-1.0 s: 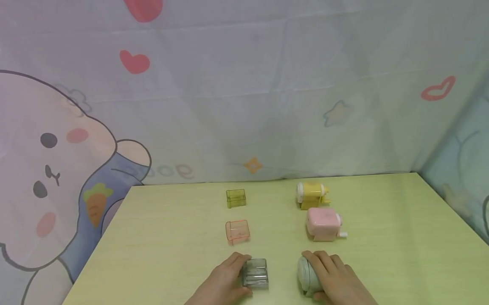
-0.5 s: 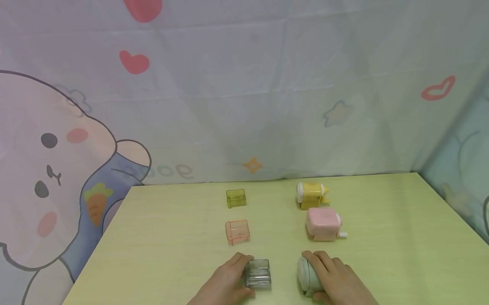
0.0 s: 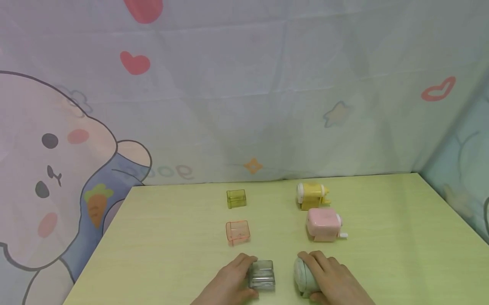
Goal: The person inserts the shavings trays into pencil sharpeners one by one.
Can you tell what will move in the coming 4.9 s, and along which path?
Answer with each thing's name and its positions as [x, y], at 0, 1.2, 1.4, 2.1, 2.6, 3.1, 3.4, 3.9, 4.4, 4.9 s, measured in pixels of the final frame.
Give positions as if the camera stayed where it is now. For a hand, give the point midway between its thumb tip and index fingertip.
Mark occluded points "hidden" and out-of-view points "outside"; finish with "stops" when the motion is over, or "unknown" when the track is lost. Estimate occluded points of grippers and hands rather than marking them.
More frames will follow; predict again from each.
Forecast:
gray transparent shavings tray: [262, 275] [269, 277] [270, 276] [272, 277] [273, 277] [274, 278] stops
pale green pencil sharpener: [309, 277] [303, 277] [302, 277] [300, 277] [298, 277] [298, 277] [297, 278] stops
left hand: [262, 267] [270, 268] [270, 268] [272, 269] [273, 268] [275, 269] [278, 271] [281, 271] [281, 271] [285, 272]
right hand: [306, 265] [300, 266] [299, 266] [297, 267] [296, 266] stops

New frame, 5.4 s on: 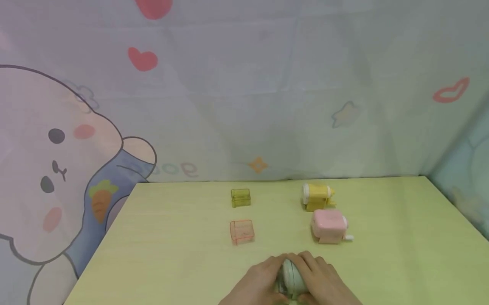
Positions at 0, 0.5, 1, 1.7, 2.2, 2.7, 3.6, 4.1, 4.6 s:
left hand: [293, 270] [294, 268] [298, 271] [297, 272] [298, 272] [302, 270] [270, 241] [257, 227] [249, 221]
right hand: [293, 266] [294, 266] [295, 266] [294, 266] [294, 266] [291, 265] [294, 257] [307, 236] [312, 221]

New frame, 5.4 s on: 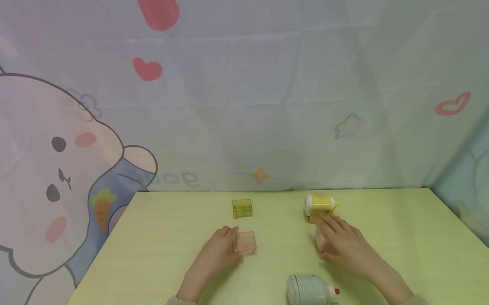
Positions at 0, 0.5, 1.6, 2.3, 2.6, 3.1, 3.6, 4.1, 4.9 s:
pink transparent shavings tray: [244, 242] [246, 242] [250, 243] [253, 243] [256, 243] [258, 242] [261, 243] [265, 243] [273, 243]
pink pencil sharpener: [325, 238] [326, 237] [327, 236] [327, 237] [325, 237] [321, 237] [319, 237] [316, 237] [309, 236]
left hand: [246, 235] [248, 237] [251, 240] [253, 241] [256, 240] [258, 240] [260, 241] [264, 241] [271, 240]

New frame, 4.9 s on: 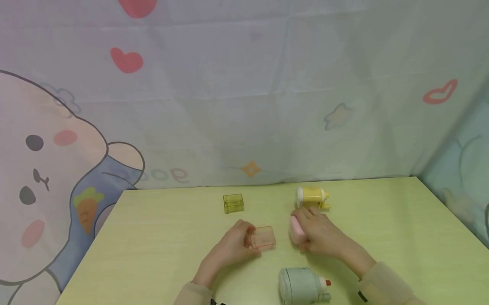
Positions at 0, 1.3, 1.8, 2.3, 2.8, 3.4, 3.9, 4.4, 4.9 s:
pink transparent shavings tray: [263, 238] [271, 238] [272, 238] [274, 239] stops
pink pencil sharpener: [299, 230] [292, 231] [290, 232] [288, 232] stops
left hand: [263, 235] [270, 234] [272, 235] [274, 235] [277, 236] [280, 236] stops
right hand: [299, 226] [292, 227] [290, 228] [288, 229] stops

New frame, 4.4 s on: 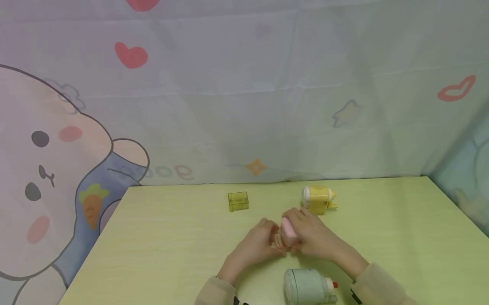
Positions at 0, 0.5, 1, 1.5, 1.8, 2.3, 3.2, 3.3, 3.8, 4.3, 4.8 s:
left hand: [286, 235] [288, 234] [289, 234] [293, 235] [293, 235] [294, 235] [295, 233] [295, 233] [292, 233] [275, 212] [256, 198]
right hand: [291, 229] [291, 229] [291, 229] [291, 228] [290, 228] [289, 229] [289, 228] [289, 228] [283, 221] [282, 208] [278, 195]

